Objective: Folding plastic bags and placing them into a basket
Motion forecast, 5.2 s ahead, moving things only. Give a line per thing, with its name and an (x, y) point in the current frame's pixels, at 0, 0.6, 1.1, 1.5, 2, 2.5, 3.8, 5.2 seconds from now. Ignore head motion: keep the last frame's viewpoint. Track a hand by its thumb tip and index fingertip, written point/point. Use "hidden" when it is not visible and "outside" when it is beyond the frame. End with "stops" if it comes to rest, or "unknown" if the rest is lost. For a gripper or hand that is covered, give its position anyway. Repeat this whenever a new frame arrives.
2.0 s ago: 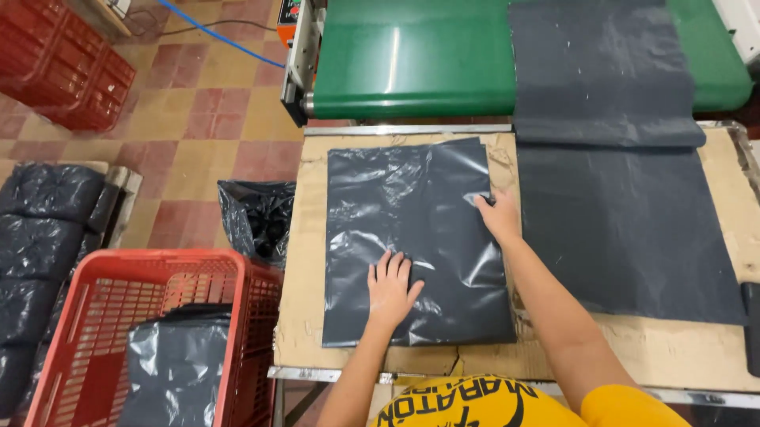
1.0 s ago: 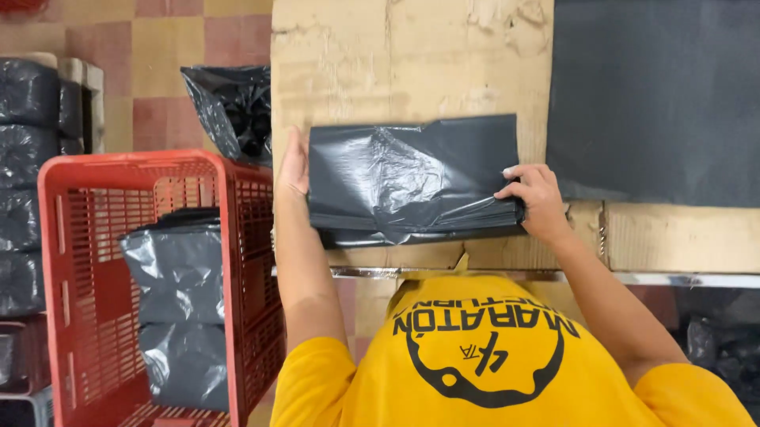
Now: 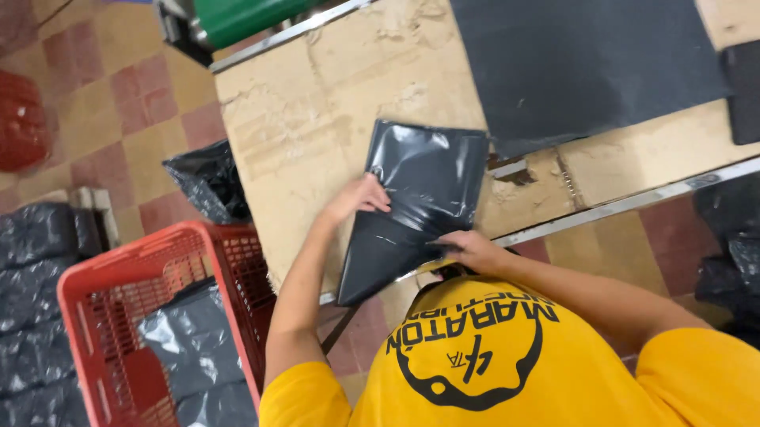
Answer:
black plastic bag: (416, 202) (361, 207) (337, 215) stops
black plastic bag: (588, 65) (588, 65) outside outside outside (710, 177) (542, 89) (616, 167)
left hand: (370, 184)/(385, 198) (379, 186)/(356, 168) (596, 166)/(579, 130) (593, 159)/(573, 127) (531, 184)/(533, 174) (581, 299)/(579, 293) (507, 60)/(488, 60) (609, 184)/(588, 189)
right hand: (442, 252)/(431, 247) (651, 90)/(683, 65) (670, 67)/(727, 27) (680, 71)/(726, 33) outside outside outside (592, 239)/(588, 220)

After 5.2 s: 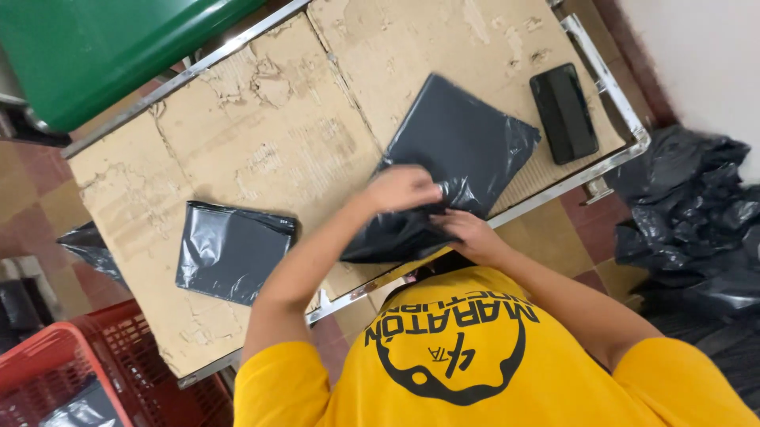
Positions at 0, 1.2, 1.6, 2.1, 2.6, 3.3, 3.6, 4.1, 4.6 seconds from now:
black plastic bag: (445, 172) (296, 243) (230, 277) (218, 294) outside outside stops
left hand: (435, 190)/(426, 195) (228, 251)/(218, 248) (180, 262)/(162, 260) (151, 323)/(132, 307) outside outside outside (321, 251)/(318, 236) (236, 140)/(244, 142)
right hand: (442, 241)/(436, 223) (332, 215)/(329, 199) (247, 255)/(246, 244) (243, 265)/(231, 240) outside outside (183, 366)/(174, 372) (321, 236)/(318, 237) (384, 106)/(378, 97)

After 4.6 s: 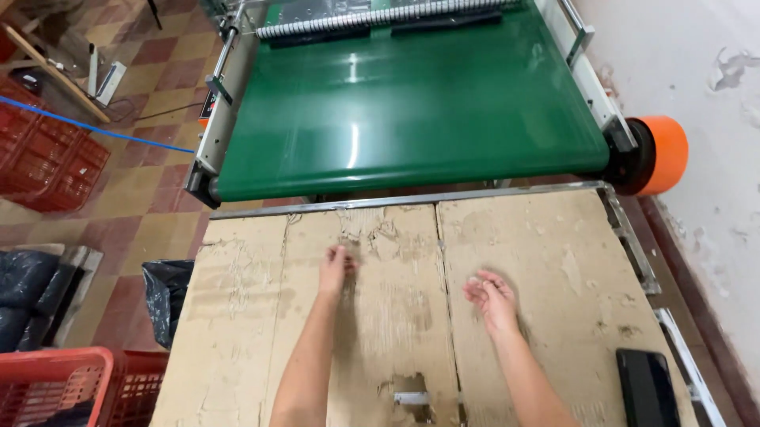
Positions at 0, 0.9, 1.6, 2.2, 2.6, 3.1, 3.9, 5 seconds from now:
black plastic bag: (321, 24) (291, 124) outside (263, 337) (271, 326) (272, 318) (263, 375) (319, 395)
black plastic bag: (445, 14) (457, 117) (478, 245) stops
left hand: (344, 247)/(347, 251) (279, 212)/(290, 215) outside (263, 374)/(248, 353) (271, 362)/(252, 342) (288, 346)/(275, 326) (201, 333)/(205, 330) (274, 380)/(285, 388)
right hand: (483, 282)/(480, 273) (466, 204)/(462, 213) outside (351, 275)/(363, 272) (359, 259)/(369, 258) (346, 235)/(359, 243) (364, 390)/(359, 387) (364, 415)/(366, 417)

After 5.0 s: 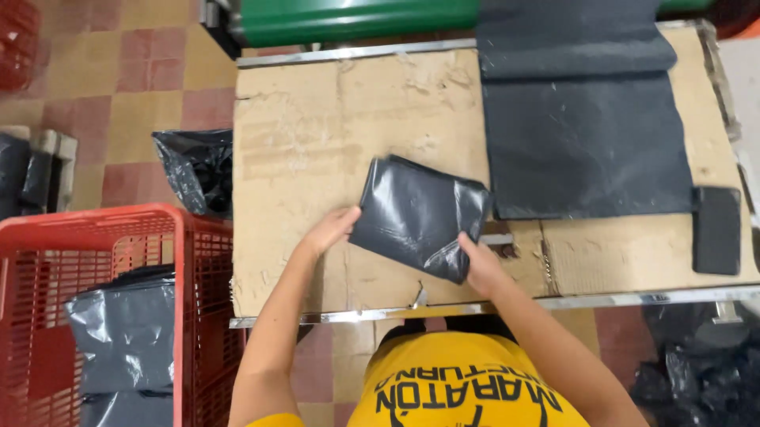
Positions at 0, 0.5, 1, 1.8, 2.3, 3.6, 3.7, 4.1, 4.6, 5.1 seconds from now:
black plastic bag: (419, 217) (344, 225) (335, 242) stops
black plastic bag: (582, 95) (582, 95) (593, 76) (648, 183) (580, 193) (550, 167) (562, 182) (539, 227) (545, 220) (578, 261)
left hand: (358, 213)/(365, 222) (397, 208)/(383, 197) (565, 234)/(556, 192) (557, 292)/(539, 283) (488, 97)/(482, 97) (533, 154)/(533, 157) (491, 131)/(517, 150) (465, 175)/(453, 170) (487, 259)/(489, 254) (564, 227)/(560, 247)
right hand: (458, 236)/(454, 240) (646, 168)/(683, 154) (661, 163)/(679, 154) outside outside (627, 110)/(648, 98) (650, 150)/(680, 129) (639, 255)/(629, 250) (509, 284)/(517, 239) (562, 320)/(560, 311)

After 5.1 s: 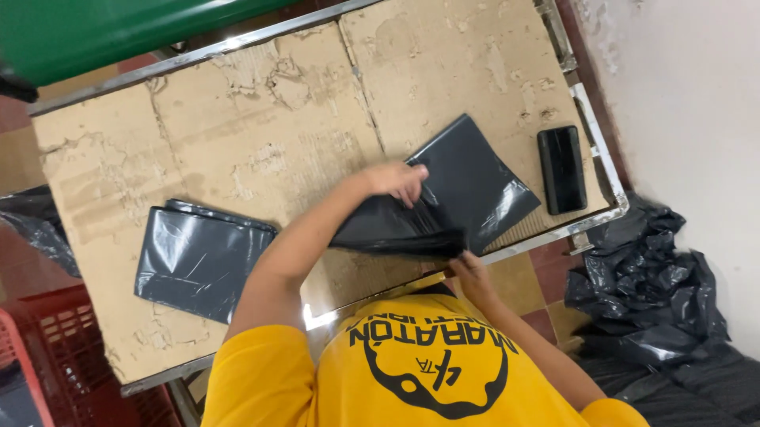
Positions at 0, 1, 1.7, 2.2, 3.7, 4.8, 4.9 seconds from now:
black plastic bag: (445, 199) (351, 239) (214, 263) (110, 341) outside outside outside
left hand: (416, 172)/(421, 192) (262, 276)/(265, 279) (163, 243)/(147, 240) outside outside (109, 63)/(141, 60) (103, 73)/(134, 69)
right hand: (450, 259)/(446, 251) (360, 240)/(373, 208) (248, 272)/(256, 251) (146, 319)/(125, 286) outside outside outside/(330, 8)

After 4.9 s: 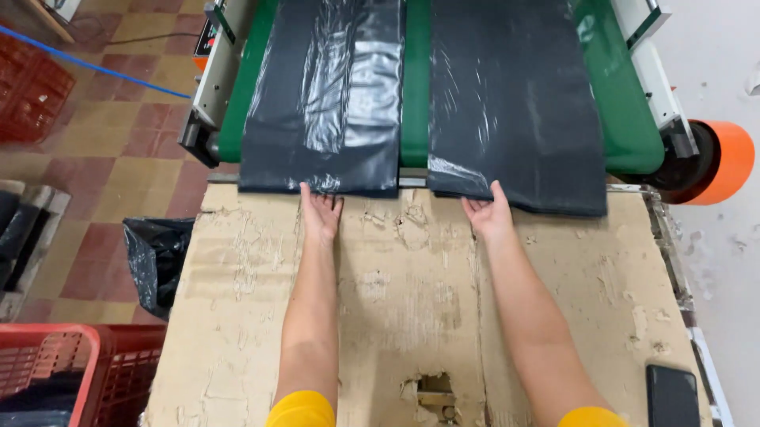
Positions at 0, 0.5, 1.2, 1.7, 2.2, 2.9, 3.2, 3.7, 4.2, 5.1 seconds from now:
black plastic bag: (327, 95) (265, 300) (263, 360) (280, 308) (274, 305) (226, 411) (242, 410) outside outside outside
black plastic bag: (511, 104) (519, 226) (519, 226) (519, 226) (519, 226) (519, 226) (519, 226) (519, 226) (519, 226) (507, 280)
left hand: (303, 181)/(319, 181) outside/(265, 424) (194, 385)/(191, 367) (292, 357)/(278, 328) (304, 335)/(296, 314) (166, 351)/(175, 337) outside outside (258, 404)/(250, 408) outside
right hand: (496, 183)/(482, 192) outside/(412, 400) (379, 278)/(382, 273) (382, 239)/(393, 238) (359, 205)/(370, 201) (377, 422)/(365, 416) outside/(317, 414) outside outside/(511, 409) (594, 410)/(593, 406)

